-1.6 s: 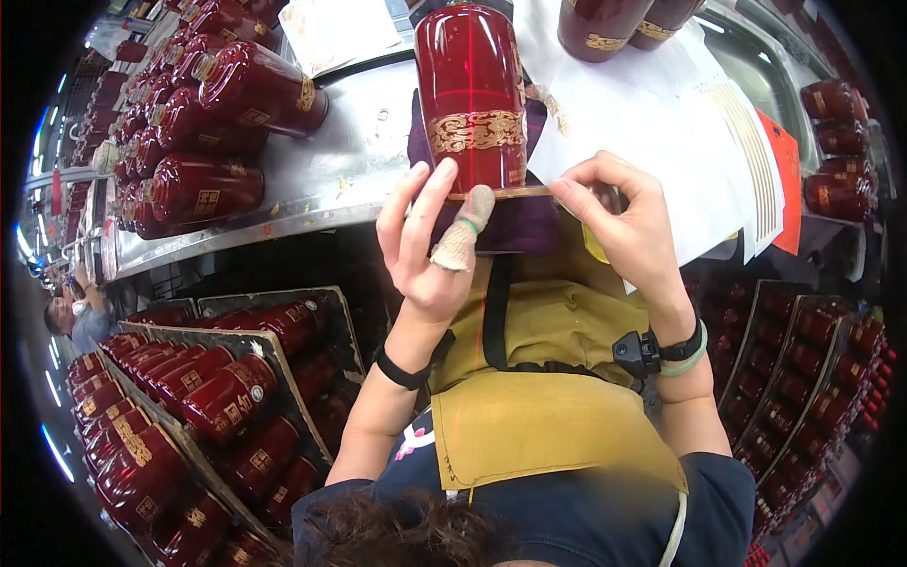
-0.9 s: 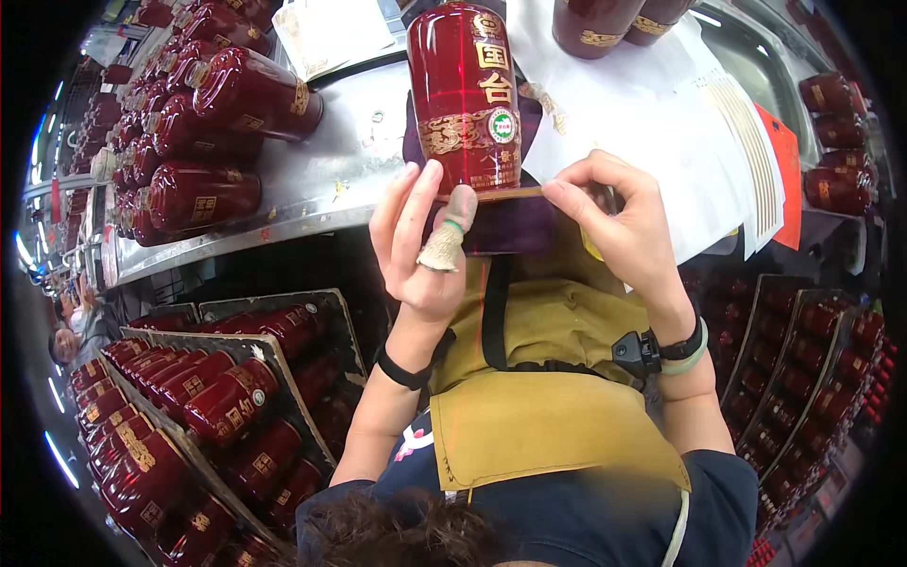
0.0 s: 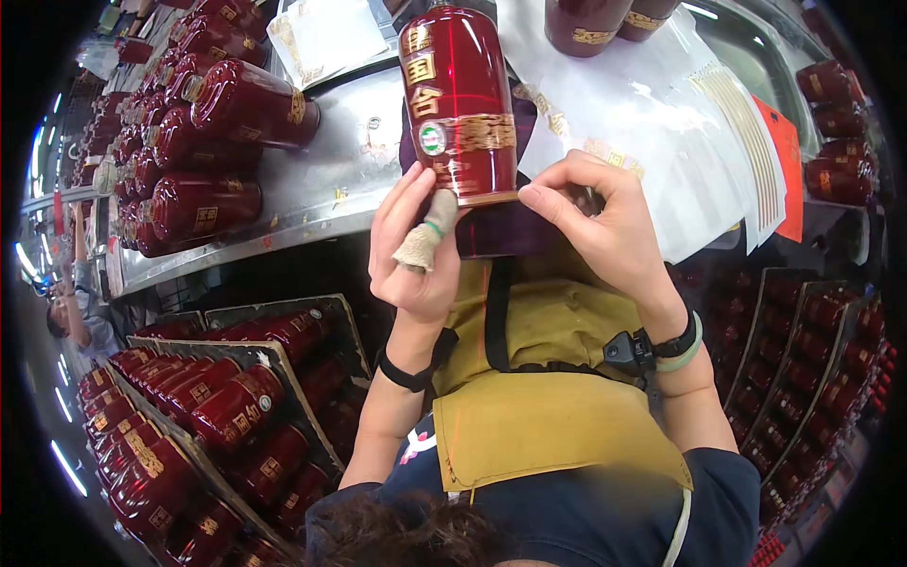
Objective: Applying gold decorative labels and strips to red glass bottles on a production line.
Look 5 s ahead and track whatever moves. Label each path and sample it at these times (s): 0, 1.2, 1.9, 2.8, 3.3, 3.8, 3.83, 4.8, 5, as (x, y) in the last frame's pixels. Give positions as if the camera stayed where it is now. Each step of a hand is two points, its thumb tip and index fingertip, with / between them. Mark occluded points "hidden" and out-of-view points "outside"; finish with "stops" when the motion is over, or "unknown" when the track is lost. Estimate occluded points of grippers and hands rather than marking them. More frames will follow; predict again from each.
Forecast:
gold decorative strip: (488, 198) (486, 197) (480, 198) (474, 200) (469, 201) (470, 200) (472, 200) (483, 193) (474, 197)
green scraper card: hidden hidden hidden (560, 189) (551, 186) (553, 184) (557, 184) (556, 208) (514, 227)
left hand: (451, 197)/(439, 175) (443, 197)/(434, 174) (441, 201)/(430, 181) (447, 198)/(428, 177) (442, 200)/(424, 180) (442, 200)/(420, 178) (441, 200)/(420, 178) (463, 214)/(446, 171) (454, 190)/(452, 156)
right hand: (529, 196)/(538, 194) (529, 196)/(539, 193) (519, 197)/(530, 194) (505, 187)/(519, 188) (498, 185)/(513, 189) (499, 190)/(508, 190) (499, 190)/(509, 190) (558, 173)/(553, 159) (516, 187)/(516, 178)

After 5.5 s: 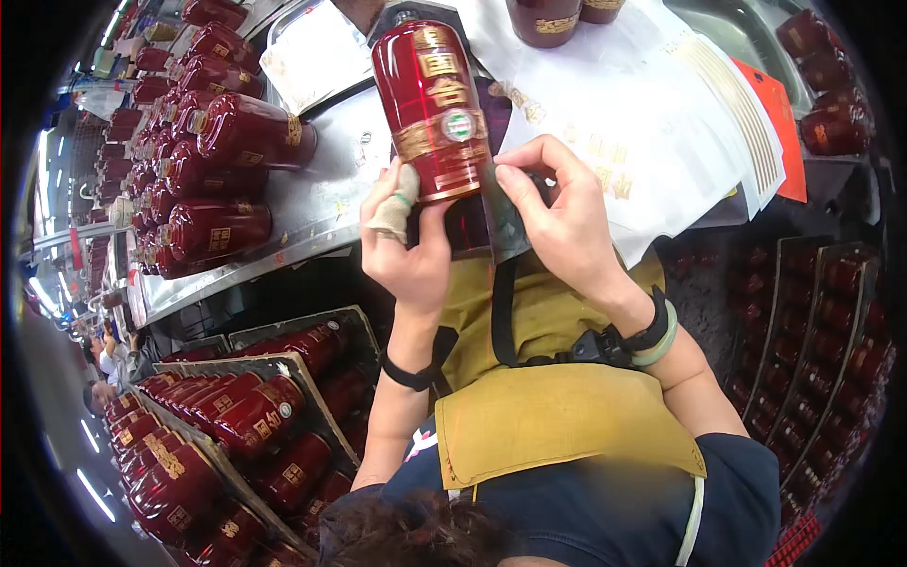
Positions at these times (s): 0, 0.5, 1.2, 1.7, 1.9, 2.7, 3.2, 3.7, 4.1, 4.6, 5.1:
red glass bottle: (432, 109) (430, 108) (430, 111) (435, 108) (435, 108) (618, 201) (616, 183) (609, 168) (600, 187) (600, 222) (548, 215)
gold decorative strip: (452, 193) (449, 193) (454, 193) (459, 193) (459, 193) (583, 304) (588, 283) (578, 269) (575, 310) (555, 351) (498, 342)
green scraper card: (505, 210) (508, 211) (516, 206) (537, 189) (561, 177) (736, 160) (650, 240) (637, 244) (767, 193) (704, 95) (649, 75)
left hand: (434, 194)/(414, 163) (434, 197)/(407, 164) (437, 194)/(403, 162) (409, 190)/(374, 143) (367, 84)/(370, 79) (671, 155)/(627, 143) (666, 140)/(608, 120) (657, 130)/(602, 108) (596, 91)/(615, 108) (542, 98)/(674, 153) (533, 120)/(643, 139)
right hand: (502, 174)/(504, 169) (505, 170)/(505, 166) (516, 162)/(519, 160) (536, 155)/(538, 150) (561, 145)/(551, 136) (740, 160)/(750, 130) (667, 295)/(659, 271) (642, 299)/(637, 267) (781, 199)/(800, 173) (662, 87)/(644, 86) (591, 70)/(569, 67)

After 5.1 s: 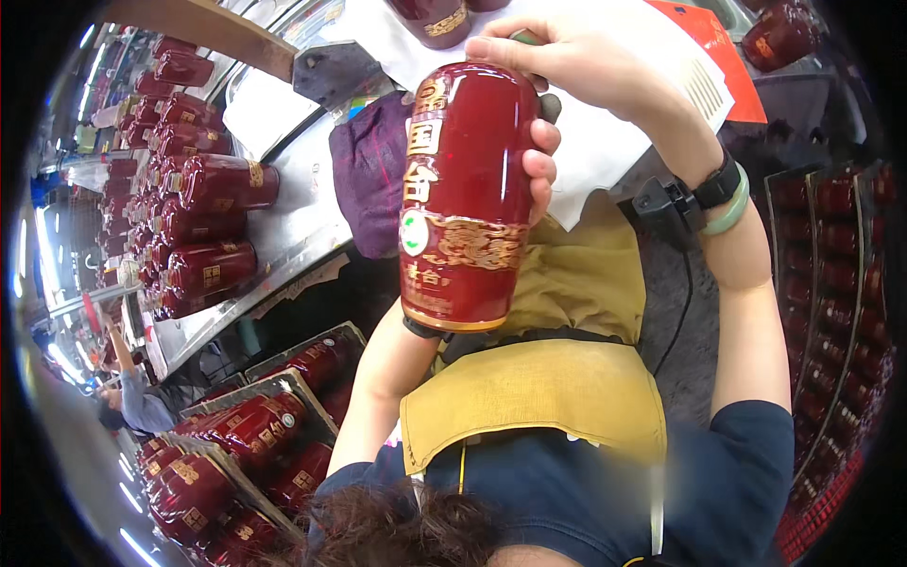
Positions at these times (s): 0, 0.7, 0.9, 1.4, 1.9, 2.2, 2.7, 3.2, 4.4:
red glass bottle: (471, 196) (444, 196) (450, 197) (505, 205) (593, 133) (619, 134) (740, 249) (730, 216) hidden
gold decorative strip: (452, 323) (429, 327) (434, 327) (481, 340) (501, 209) (537, 211) hidden hidden hidden
red glass bottle: hidden hidden hidden hidden hidden hidden (635, 235) (635, 235) (629, 252)
left hand: (426, 115)/(527, 99) (424, 131)/(494, 100) (426, 130)/(505, 101) (448, 102)/(539, 102) (563, 239)/(563, 190) (586, 234)/(618, 185) (426, 148)/(408, 73) (250, 215)/(235, 195) (250, 217)/(241, 193)
right hand: (459, 55)/(458, 59) (436, 55)/(443, 69) (442, 57)/(444, 70) (521, 42)/(501, 67) (651, 30)/(648, 63) (698, 61)/(683, 84) (768, 255)/(769, 258) (733, 219)/(734, 220) (626, 248)/(632, 242)

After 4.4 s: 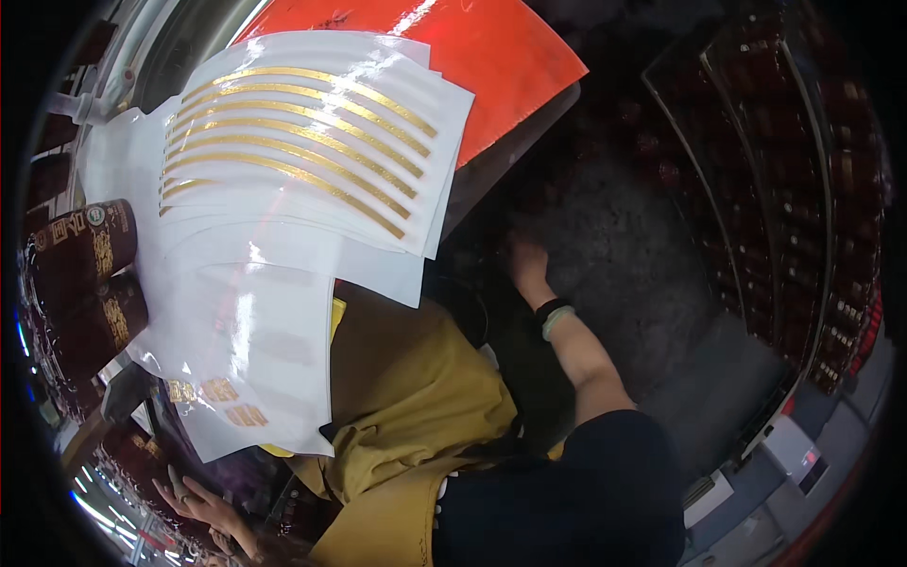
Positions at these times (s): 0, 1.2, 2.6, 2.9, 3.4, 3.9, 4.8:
red glass bottle: (509, 252) (641, 143) hidden hidden hidden hidden hidden
left hand: (182, 478)/(166, 466) (250, 494)/(248, 491) unknown
right hand: (503, 249)/(508, 238) (629, 141)/(633, 140) (529, 199)/(553, 180) (526, 209)/(538, 191) (523, 216)/(534, 202) (559, 174)/(571, 171) (594, 157)/(596, 145)

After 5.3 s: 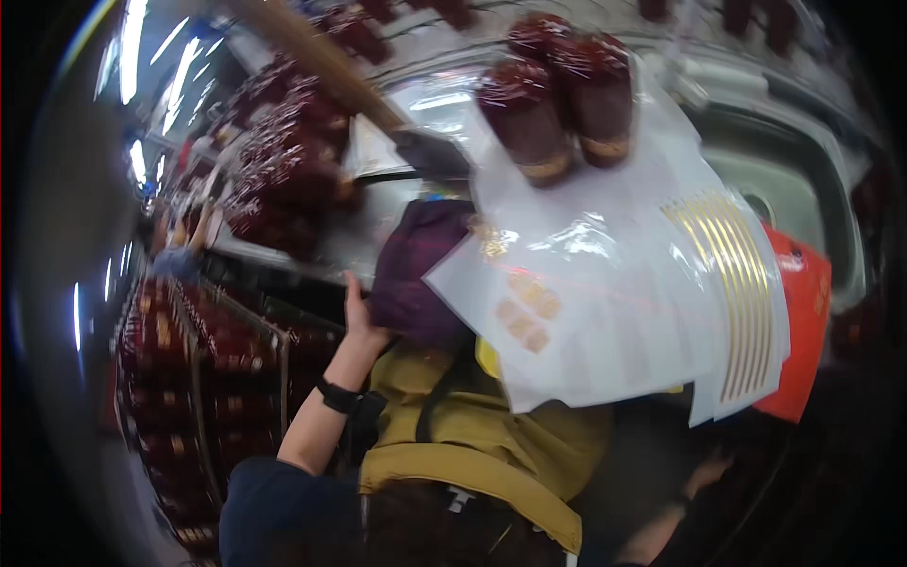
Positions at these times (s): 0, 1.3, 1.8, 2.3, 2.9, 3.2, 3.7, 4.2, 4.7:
red glass bottle: hidden hidden (263, 126) (261, 129) (222, 98) (240, 123) (436, 225) (600, 152) (569, 155)
red glass bottle: hidden hidden hidden (251, 157) (192, 143) (191, 177) (309, 258) (374, 238) (395, 226)
left hand: (345, 269)/(396, 273) (235, 151)/(235, 142) (255, 130)/(250, 131) (237, 137)/(236, 134) (169, 94)/(175, 85) (171, 95)/(182, 75) (338, 186)/(369, 156) (387, 118)/(401, 133) (395, 104)/(407, 137)

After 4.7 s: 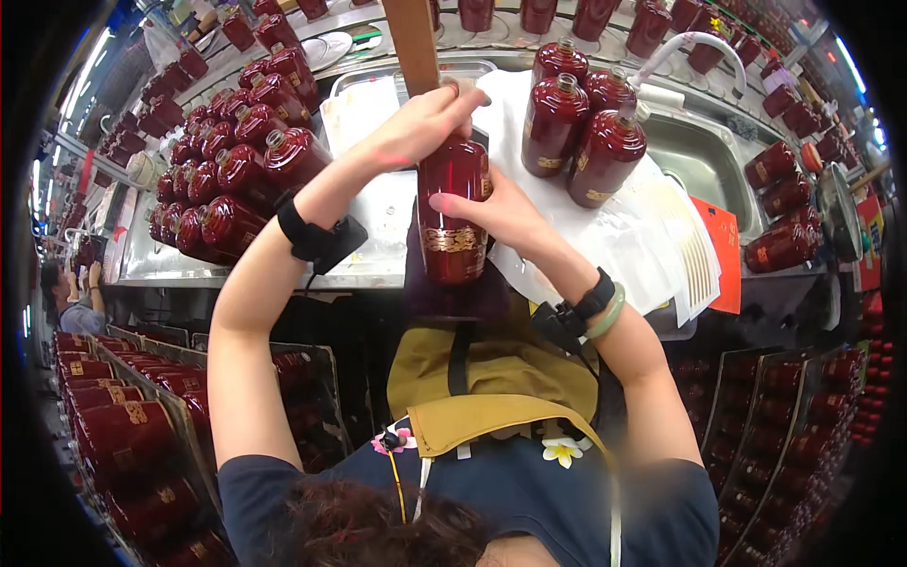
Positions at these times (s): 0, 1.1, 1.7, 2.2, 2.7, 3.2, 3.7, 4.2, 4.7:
gold decorative strip: hidden hidden (685, 189) (677, 198) (459, 270) (463, 273) (462, 273) (458, 273) (469, 273)
left hand: (477, 94)/(463, 126) (462, 278)/(416, 201) (465, 271)/(420, 197) (466, 275)/(423, 207) (452, 275)/(422, 217) (446, 268)/(421, 221) unknown
right hand: (439, 203)/(457, 169) (651, 191)/(653, 198) (686, 180)/(690, 193) (686, 195)/(681, 197) (477, 271)/(481, 271) (477, 269)/(489, 271) (478, 271)/(487, 272) (476, 269)/(485, 270) (499, 271)/(508, 274)

